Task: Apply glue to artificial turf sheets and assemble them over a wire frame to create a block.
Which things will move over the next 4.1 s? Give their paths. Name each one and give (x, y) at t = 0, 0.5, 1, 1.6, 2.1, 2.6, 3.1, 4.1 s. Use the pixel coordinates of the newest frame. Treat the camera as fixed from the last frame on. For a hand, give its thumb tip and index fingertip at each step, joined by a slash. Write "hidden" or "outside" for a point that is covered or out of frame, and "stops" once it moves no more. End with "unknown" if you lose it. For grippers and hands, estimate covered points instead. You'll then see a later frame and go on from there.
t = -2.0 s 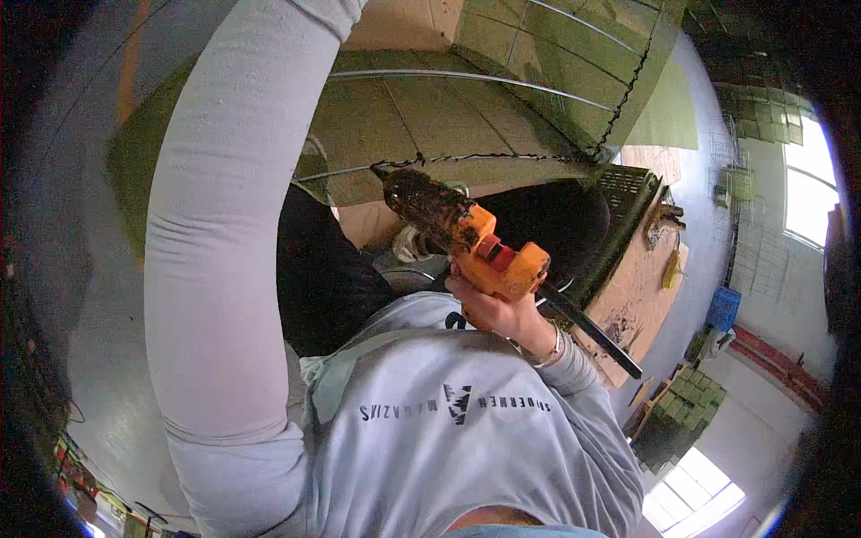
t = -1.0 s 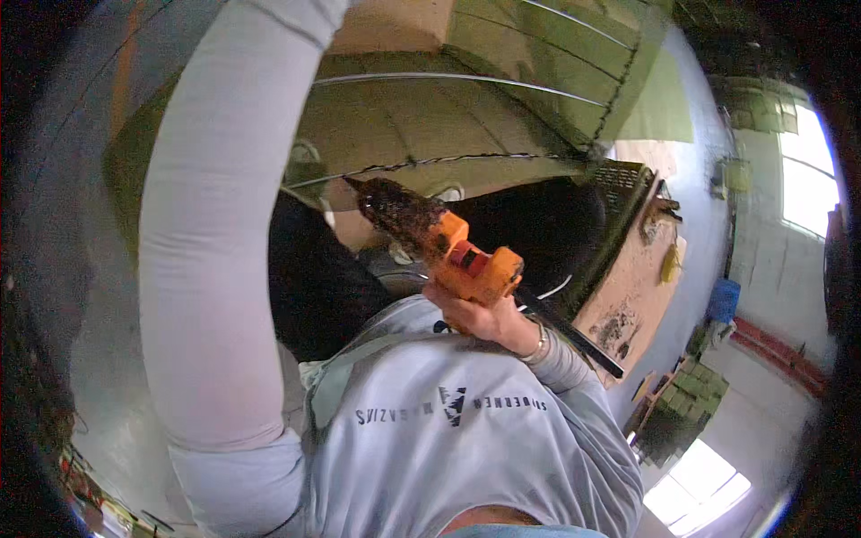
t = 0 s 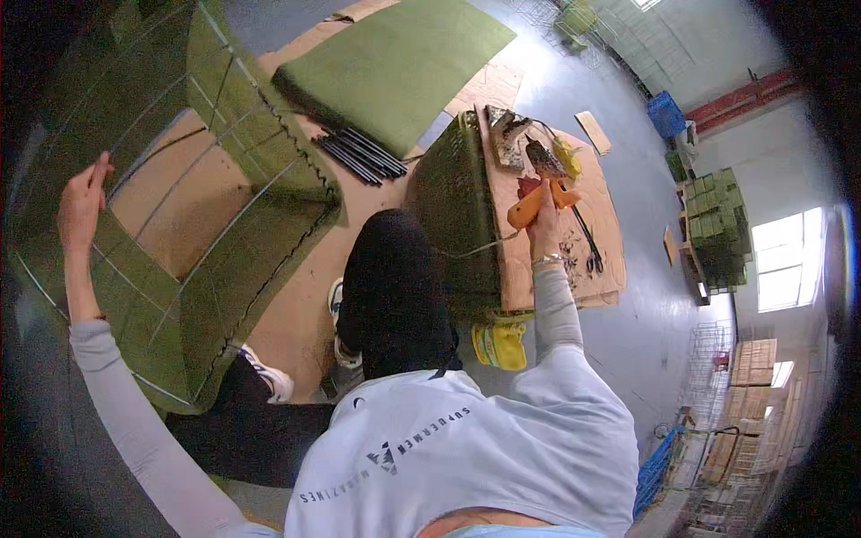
orange hot glue gun: (545, 188) (530, 175) (496, 148) stops
wire frame covered in green turf: (182, 208) (179, 219) (157, 218) (169, 236) (174, 248) (179, 244) (182, 231) (153, 242)
left hand: (103, 160)/(103, 177) (84, 177)/(87, 186) (90, 153)/(91, 146) (103, 164)/(97, 169) (109, 158)/(101, 187) (97, 196)/(81, 178) (68, 169)/(65, 190) (70, 145)/(67, 169)
right hand: (546, 179)/(540, 176) (530, 173)/(526, 179) (539, 340)/(532, 354) (537, 320)/(536, 327) (507, 246)/(501, 237) (372, 186)/(365, 179) (318, 220)/(307, 203) (289, 275)/(268, 264)

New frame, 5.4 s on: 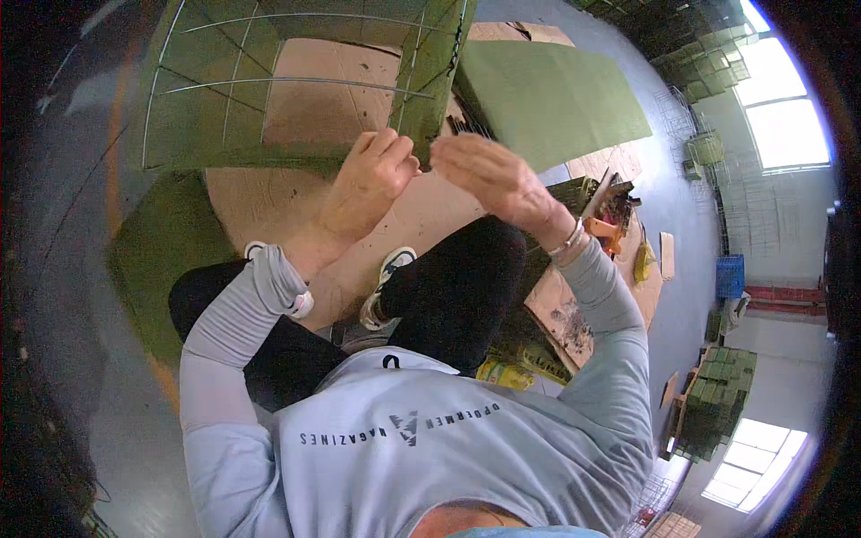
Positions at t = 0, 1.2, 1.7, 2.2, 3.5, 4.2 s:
wire frame covered in green turf: (312, 78) (308, 112) (305, 83) (312, 90) (311, 78) (302, 79)
left hand: (406, 176)/(407, 169) (416, 216)/(418, 202) (375, 185)/(392, 159) (383, 176)/(383, 166) (342, 155)/(345, 143) (317, 166)/(314, 159)
right hand: (464, 173)/(445, 146) (450, 201)/(439, 188) (419, 175)/(415, 157) (417, 178)/(405, 164) (398, 153)/(402, 146) (352, 163)/(358, 158)

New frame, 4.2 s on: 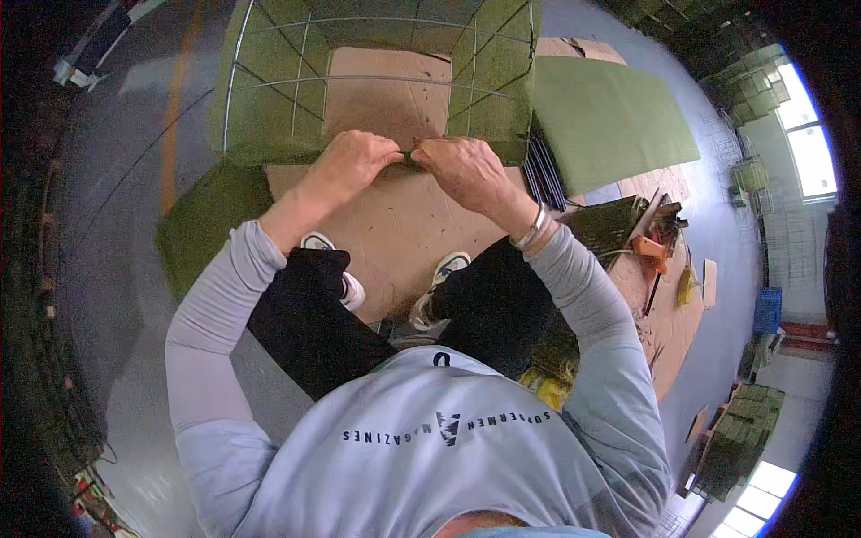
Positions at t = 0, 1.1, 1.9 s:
wire frame covered in green turf: (381, 78) (377, 68) (369, 64)
left hand: (391, 160)/(389, 154) (317, 119)/(319, 91) (339, 132)/(343, 105)
right hand: (423, 161)/(430, 157) (404, 133)/(395, 112) (368, 122)/(370, 104)

